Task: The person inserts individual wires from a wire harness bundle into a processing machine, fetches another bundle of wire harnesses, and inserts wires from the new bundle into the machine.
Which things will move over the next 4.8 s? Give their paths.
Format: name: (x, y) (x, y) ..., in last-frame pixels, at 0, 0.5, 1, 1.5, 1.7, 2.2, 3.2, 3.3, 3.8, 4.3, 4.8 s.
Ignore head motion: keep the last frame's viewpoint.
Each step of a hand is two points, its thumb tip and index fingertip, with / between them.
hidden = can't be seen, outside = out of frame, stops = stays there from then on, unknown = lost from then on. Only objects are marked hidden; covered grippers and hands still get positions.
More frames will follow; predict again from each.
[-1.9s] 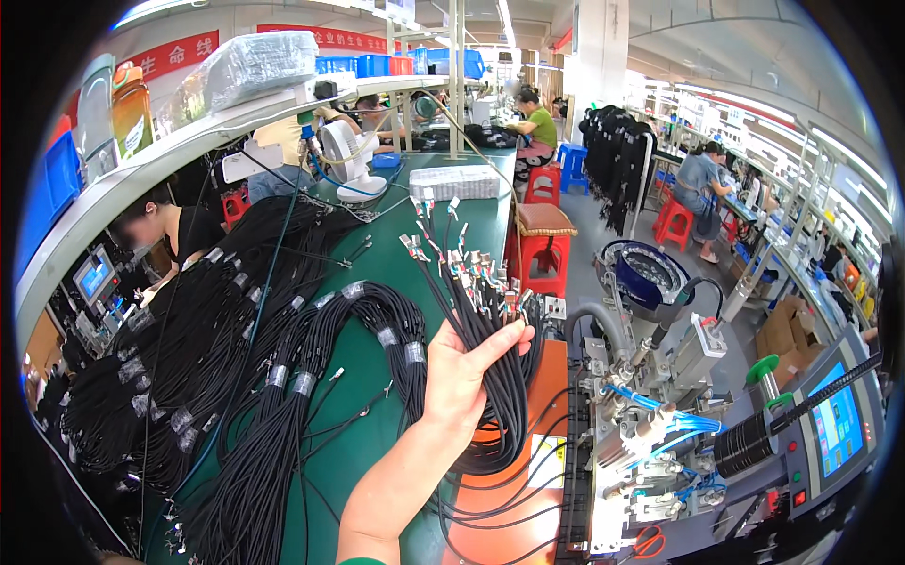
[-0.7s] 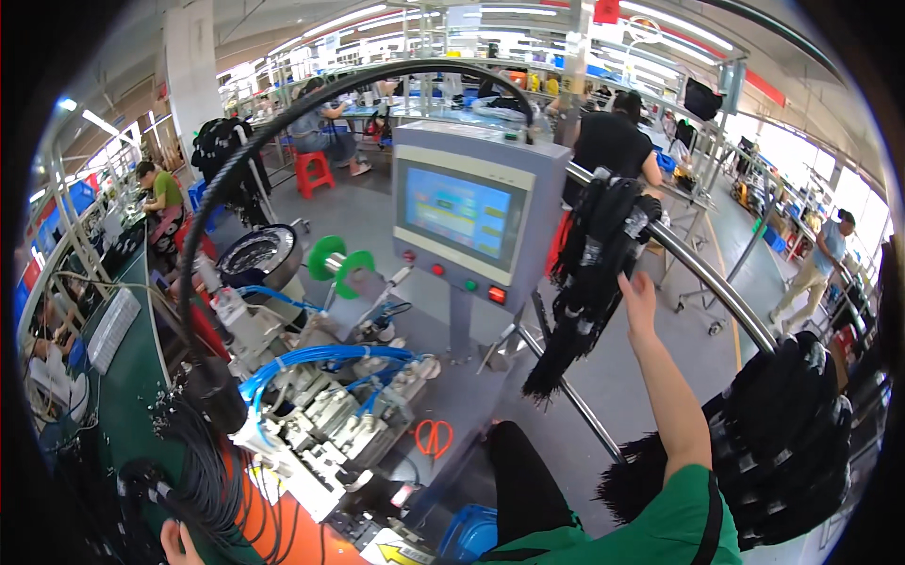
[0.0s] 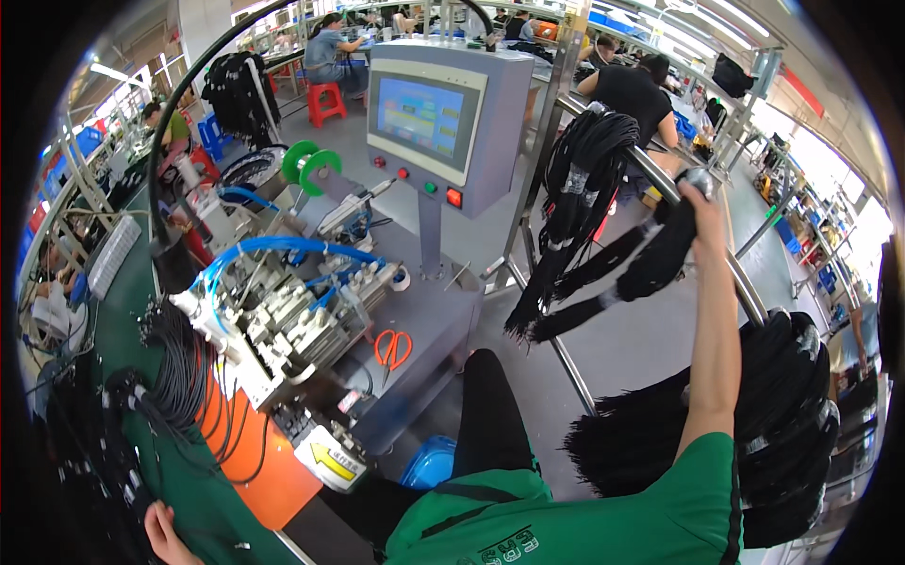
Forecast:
black cable bundle with colored wire ends: (676, 226) (726, 239) hidden hidden hidden (174, 420) (166, 427) (179, 420) (186, 428) stops
left hand: (156, 508)/(154, 501) (608, 375)/(534, 170) unknown

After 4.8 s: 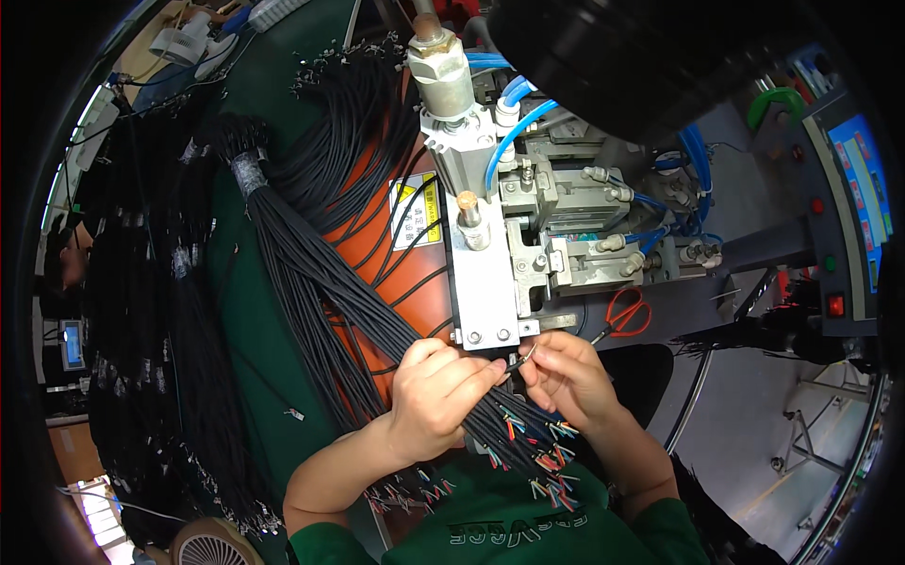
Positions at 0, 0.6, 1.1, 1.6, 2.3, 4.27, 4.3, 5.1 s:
left hand: (490, 397)/(499, 369) (498, 391)/(504, 370) (494, 402)/(503, 382) (490, 400)/(510, 361) (497, 395)/(509, 365) (482, 404)/(487, 378) (483, 406)/(489, 381) (482, 410)/(493, 391)
right hand: (539, 351)/(519, 352) (513, 388)/(514, 350) (527, 381)/(516, 366) (528, 370)/(534, 366) (527, 368)/(529, 359) (530, 384)/(519, 369) (524, 389)/(516, 374) (521, 376)/(519, 368)

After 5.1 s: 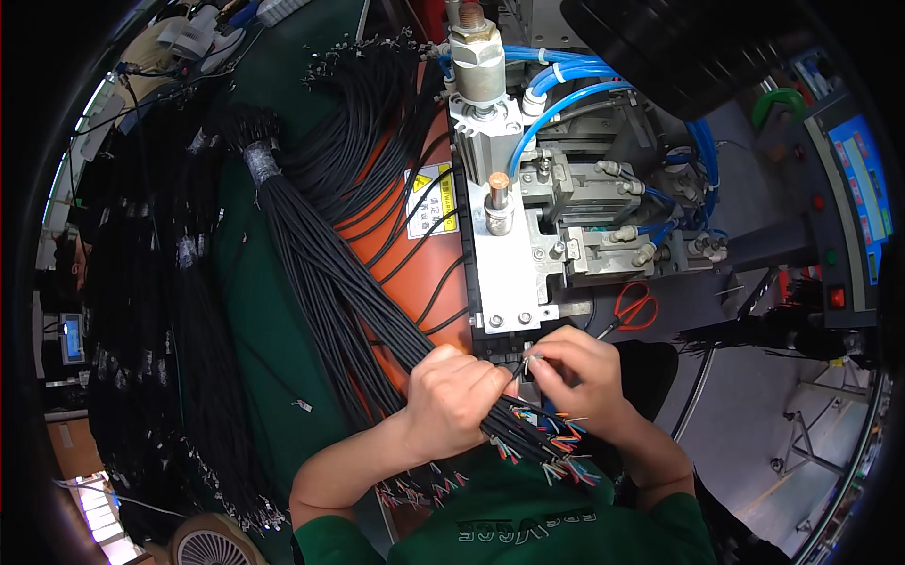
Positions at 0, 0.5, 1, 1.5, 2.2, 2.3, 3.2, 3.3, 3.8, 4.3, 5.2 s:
single black cable: (519, 370) (525, 350) (527, 351) (524, 343) hidden hidden hidden hidden hidden hidden hidden
single black cable: hidden hidden hidden hidden hidden (511, 396) (525, 377) (529, 388) (521, 374) (520, 376) (531, 348)
left hand: (495, 400)/(507, 380) (497, 397)/(520, 352) (499, 397)/(526, 356) (507, 386)/(520, 352) (475, 416)/(494, 380) (479, 416)/(500, 377) (497, 400)/(514, 369) (503, 398)/(518, 372) (508, 393)/(510, 380) (511, 401)/(510, 383) (497, 395)/(520, 349)
right hand: (534, 366)/(532, 358) (541, 357)/(543, 349) (540, 363)/(542, 351) (538, 350)/(543, 343) (534, 393)/(525, 380) (536, 397)/(528, 383) (543, 371)/(527, 362) (543, 370)/(529, 355) (539, 377)/(523, 356) (540, 379)/(520, 363) (540, 360)/(544, 355)

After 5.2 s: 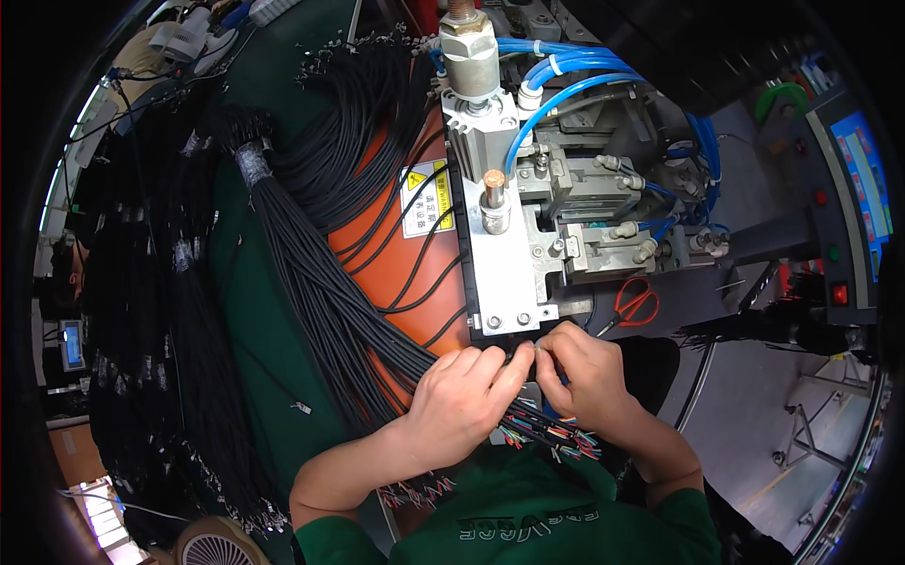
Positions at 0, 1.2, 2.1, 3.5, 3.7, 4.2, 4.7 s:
single black cable: (532, 346) (511, 343) hidden hidden hidden hidden hidden
single black cable: hidden hidden (521, 377) (520, 373) (519, 380) (526, 347) (527, 347)
left hand: (497, 394)/(521, 348) (477, 401)/(488, 356) (503, 399)/(507, 378) (506, 406)/(502, 390) (494, 416)/(500, 398) (502, 393)/(524, 350) (501, 396)/(530, 352)
right hand: (541, 358)/(545, 354) (536, 348)/(542, 353) (535, 371)/(527, 355) (539, 372)/(521, 359) (537, 379)/(525, 368) (541, 359)/(546, 353) (541, 354)/(543, 347)

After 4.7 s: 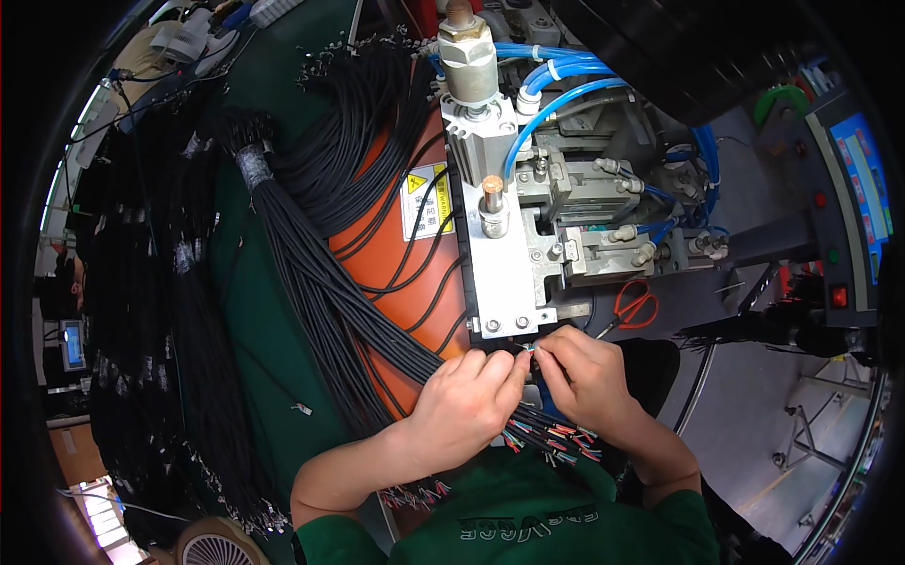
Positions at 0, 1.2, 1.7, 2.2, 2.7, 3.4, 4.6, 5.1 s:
single black cable: hidden hidden hidden hidden (529, 379) (520, 364) (528, 351) (529, 345)
left hand: (501, 397)/(530, 353) (509, 388)/(524, 352) (505, 389)/(526, 353) (481, 388)/(498, 355) (480, 411)/(492, 383) (495, 398)/(508, 358) (503, 389)/(520, 353) (509, 389)/(529, 353)
right hand: (541, 355)/(542, 349) (542, 345)/(546, 343) (538, 348)/(545, 344) (535, 346)/(541, 345) (531, 392)/(522, 369) (536, 361)/(524, 345) (542, 358)/(545, 352) (543, 354)/(545, 346)

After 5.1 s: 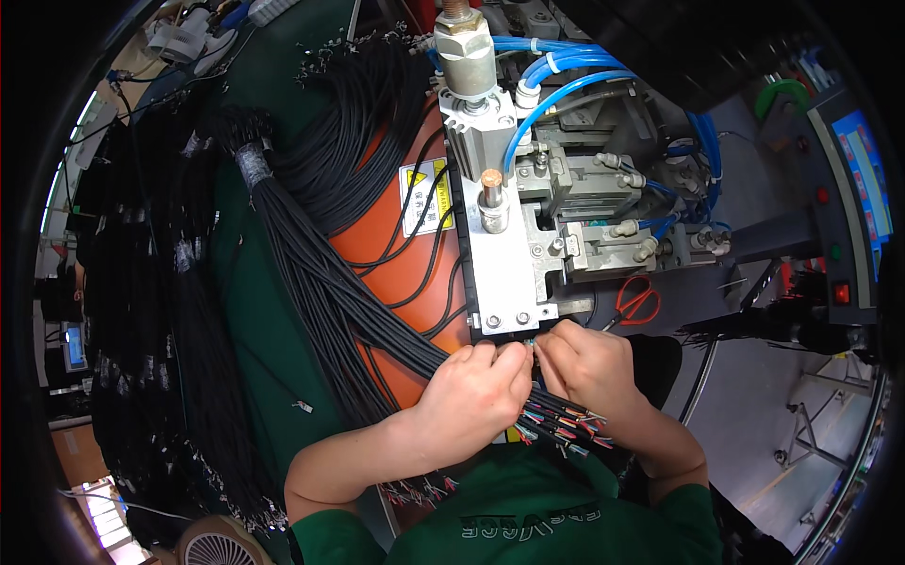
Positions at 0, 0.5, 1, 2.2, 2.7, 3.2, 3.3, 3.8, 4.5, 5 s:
single black cable: hidden hidden (499, 388) (539, 365) (530, 365) (528, 367) (527, 369) (523, 345) stops
left hand: (510, 386)/(530, 350) (503, 386)/(523, 348) (467, 399)/(480, 368) (507, 399)/(529, 366) (507, 394)/(516, 367) (512, 391)/(520, 364) (512, 392)/(520, 367) (499, 393)/(513, 350) (504, 395)/(529, 353) (506, 390)/(528, 352)
right hand: (544, 351)/(546, 343) (537, 342)/(541, 336) (527, 403)/(513, 372) (547, 370)/(543, 352) (553, 362)/(536, 348) (550, 370)/(533, 356) (547, 369)/(530, 358) (539, 355)/(546, 353) (542, 352)/(542, 342) (543, 353)/(544, 344)

